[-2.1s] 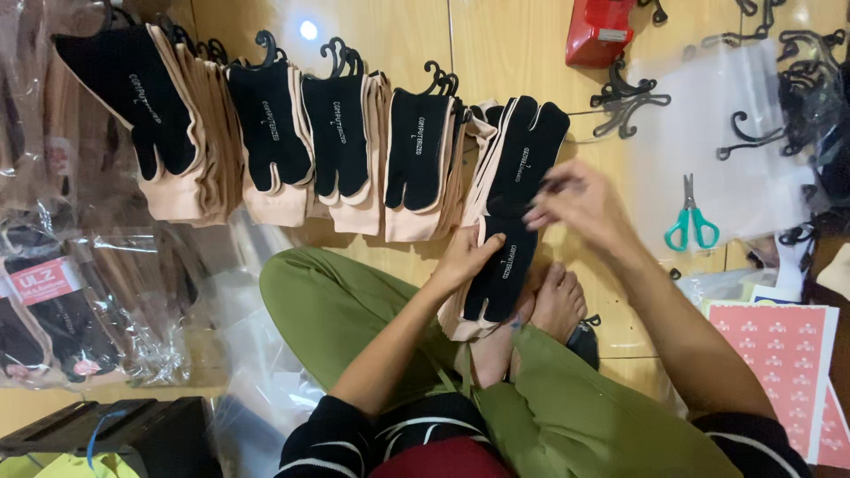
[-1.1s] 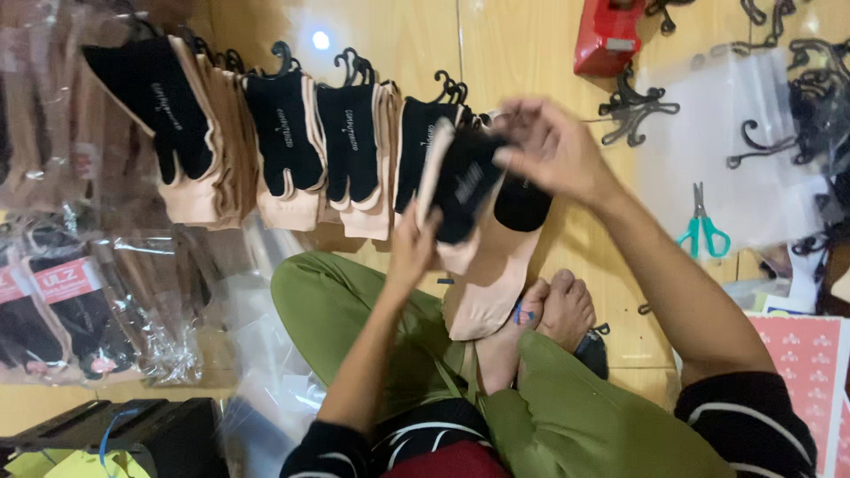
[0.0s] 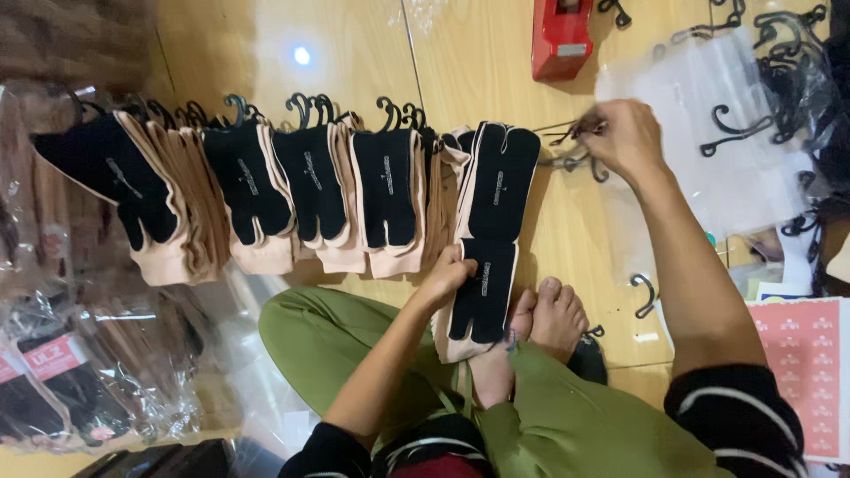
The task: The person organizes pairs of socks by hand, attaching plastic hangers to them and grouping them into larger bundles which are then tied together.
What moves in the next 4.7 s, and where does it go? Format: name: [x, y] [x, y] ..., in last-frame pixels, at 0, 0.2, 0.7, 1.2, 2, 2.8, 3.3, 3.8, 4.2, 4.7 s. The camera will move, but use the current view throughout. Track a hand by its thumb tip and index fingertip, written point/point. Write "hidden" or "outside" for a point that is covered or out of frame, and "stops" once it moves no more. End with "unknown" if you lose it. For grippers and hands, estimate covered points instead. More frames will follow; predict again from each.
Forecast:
black and beige sock pair: [481, 292] [481, 293] [482, 289] [480, 291] [481, 288] [493, 296] [468, 313] [370, 184] stops
black and beige sock pair: [502, 183] [502, 183] [502, 183] [502, 183] [502, 183] [502, 183] [502, 183] [502, 183] [482, 287] [472, 280]
tangle of black plastic hangers: [578, 143] [579, 154] [553, 261] stops
black plastic hanger: [734, 130] [734, 130] [734, 130] [734, 130] [712, 100] [521, 225] [468, 286] [367, 100] stops
black plastic hanger: hidden hidden [574, 167] [592, 163] [585, 157] [585, 157] [585, 157] [585, 157] [585, 157] [599, 146]
left hand: [478, 270]/[469, 268] [481, 269]/[469, 267] [474, 269]/[467, 262] [472, 270]/[466, 263] [471, 269]/[464, 261] [493, 263]/[481, 279] [461, 303]/[447, 283] [384, 243]/[343, 203] [473, 233]/[470, 236] [472, 254]/[468, 245]
right hand: [584, 137]/[588, 128] [601, 152]/[594, 141] [590, 185]/[599, 193] [631, 177]/[626, 167] [695, 125]/[710, 101] [526, 221]/[520, 213] [486, 297]/[465, 275] [531, 142]/[524, 123] [502, 313]/[499, 298] [575, 185]/[575, 147]

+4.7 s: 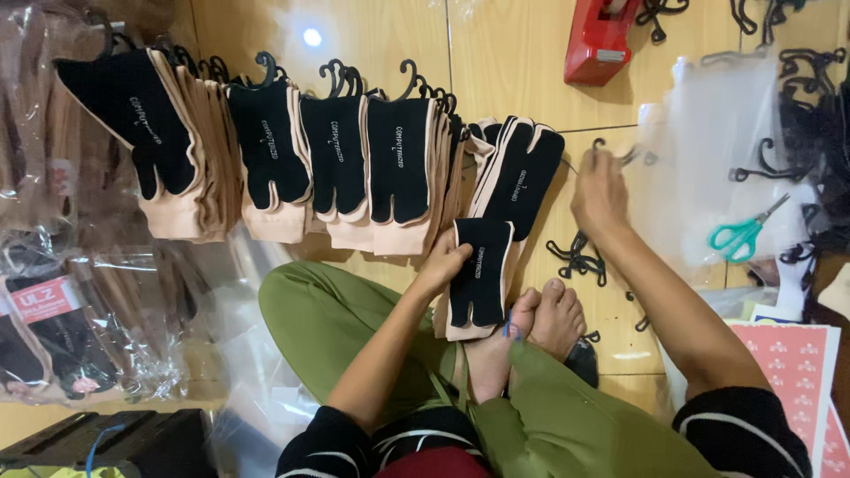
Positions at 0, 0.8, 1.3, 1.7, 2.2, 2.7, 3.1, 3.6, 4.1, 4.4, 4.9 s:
black and beige sock pair: [478, 275] [488, 276] [488, 277] [494, 290] [463, 288] [386, 172] stops
black and beige sock pair: [525, 179] [525, 179] [525, 179] [525, 179] [525, 179] [519, 185] [489, 278] [486, 268] [487, 269] [491, 279] [490, 282]
stack of clear plastic bags: [717, 159] [735, 154] [715, 161] stops
tangle of black plastic hangers: [578, 258] [578, 258] [578, 258] [578, 258] [578, 258] [578, 258] [578, 258] [585, 185] [550, 188] stops
black plastic hanger: [624, 154] [646, 146] [580, 158] [480, 229] [442, 161] [398, 83] stops
black plastic hanger: [639, 311] [639, 311] [639, 311] [639, 311] [639, 311] [639, 311] [639, 311] [639, 311] [568, 251] [495, 202] [483, 238]
left hand: [482, 248]/[478, 240] [482, 252]/[482, 253] [489, 250]/[486, 256] [506, 247]/[490, 269] [459, 285]/[438, 254] [457, 224]/[446, 192] [500, 226]/[496, 229] [486, 245]/[487, 240] [491, 241]/[492, 242] [501, 250]/[487, 268] [500, 250]/[484, 274]
right hand: [592, 191]/[598, 153] [642, 188]/[668, 147] [573, 180]/[576, 154] [496, 239]/[487, 225] [476, 273]/[461, 244] [549, 145]/[549, 135] [511, 317]/[513, 300] [612, 216]/[625, 191] [585, 256]/[579, 233] [519, 220]/[500, 211] [507, 238]/[487, 239]

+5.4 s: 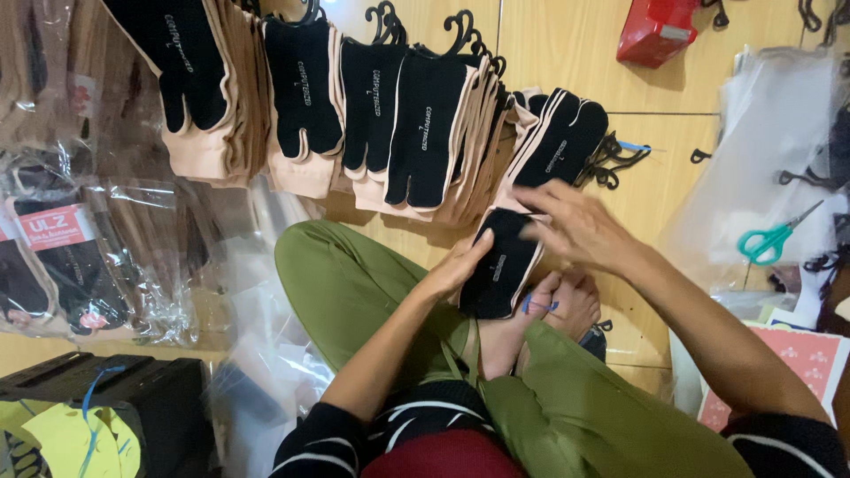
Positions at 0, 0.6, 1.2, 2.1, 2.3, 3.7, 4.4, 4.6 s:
black and beige sock pair: [501, 266] [429, 133] [426, 129] [426, 129] [426, 129] hidden hidden hidden
black and beige sock pair: [560, 149] [558, 169] [509, 260] [511, 258] [518, 258] [422, 121] [410, 135] [410, 135]
black and beige sock pair: hidden hidden [561, 156] [561, 156] [561, 156] [551, 159] [499, 268] [486, 284]
tangle of black plastic hangers: [614, 161] [614, 161] [614, 161] [685, 176] [649, 159] [640, 102] stops
black plastic hanger: [498, 136] [465, 33] [465, 33] [465, 33] [465, 33] hidden hidden hidden
left hand: [497, 233]/[507, 244] [417, 162]/[397, 155] [510, 205]/[509, 208] [527, 224]/[515, 233] [535, 228]/[511, 246] [416, 145]/[392, 121] [499, 244]/[503, 238] [488, 256]/[490, 244]
right hand: [538, 232]/[520, 205] [591, 120]/[600, 85] [516, 287]/[515, 264] [656, 189]/[649, 160] [618, 164]/[648, 140] [592, 127]/[586, 93] [669, 103]/[671, 94] outside

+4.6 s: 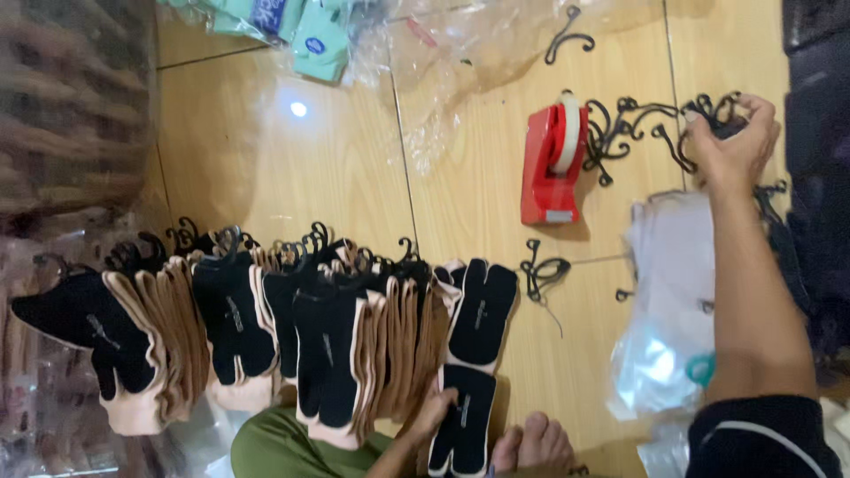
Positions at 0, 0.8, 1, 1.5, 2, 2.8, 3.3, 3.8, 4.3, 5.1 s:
black and beige sock pair: [462, 420] [464, 416] [462, 422] [461, 417] [464, 411] [465, 408] [467, 408] [472, 410] stops
red tape dispenser: [554, 162] [554, 162] [554, 162] [554, 162] [587, 204] [547, 180] [495, 186] [507, 195] stops
bunch of black plastic hangers: [684, 126] [602, 221] [571, 293] [556, 351] stops
black plastic hanger: [568, 39] [568, 39] [568, 39] [566, 83] [577, 114] [594, 163] [594, 163] [527, 139] [611, 205] [608, 211]
right hand: [691, 113]/[732, 99] [600, 190]/[601, 139] [572, 278]/[578, 262] [580, 107]/[558, 83] [628, 214]/[646, 201] [521, 237]/[584, 172] [486, 238]/[535, 177] [532, 147]/[527, 126] [579, 263]/[583, 255] [604, 214]/[631, 202]

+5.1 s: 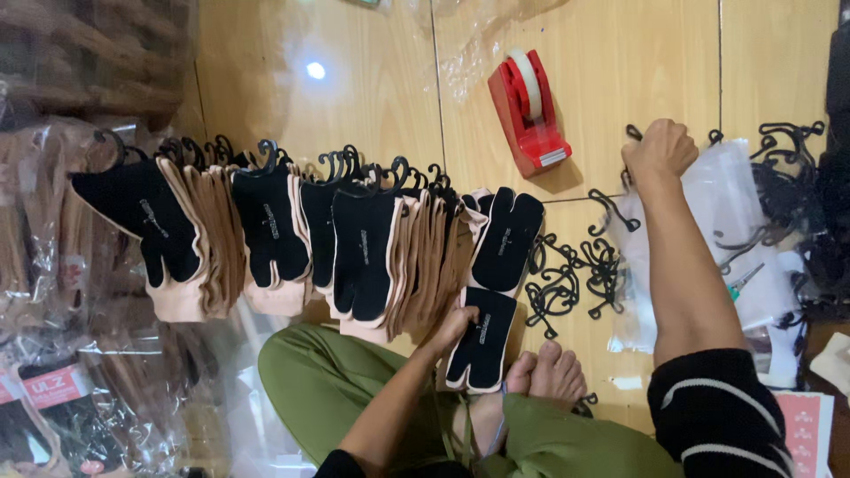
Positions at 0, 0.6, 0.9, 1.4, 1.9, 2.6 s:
black and beige sock pair: [482, 339] [489, 345] [480, 356] [371, 227] [358, 238] [358, 238]
black and beige sock pair: [506, 240] [506, 240] [506, 240] [506, 240] [502, 246] [478, 315]
left hand: [475, 319]/[477, 305] [481, 324]/[486, 335] [465, 345]/[469, 334] [361, 269]/[350, 262] [472, 371]/[476, 343] [472, 292]/[498, 305]
right hand: [629, 149]/[658, 137] [496, 302]/[486, 301] [485, 353]/[474, 308] [532, 315]/[528, 297] [529, 216]/[518, 190] [509, 321]/[506, 315]

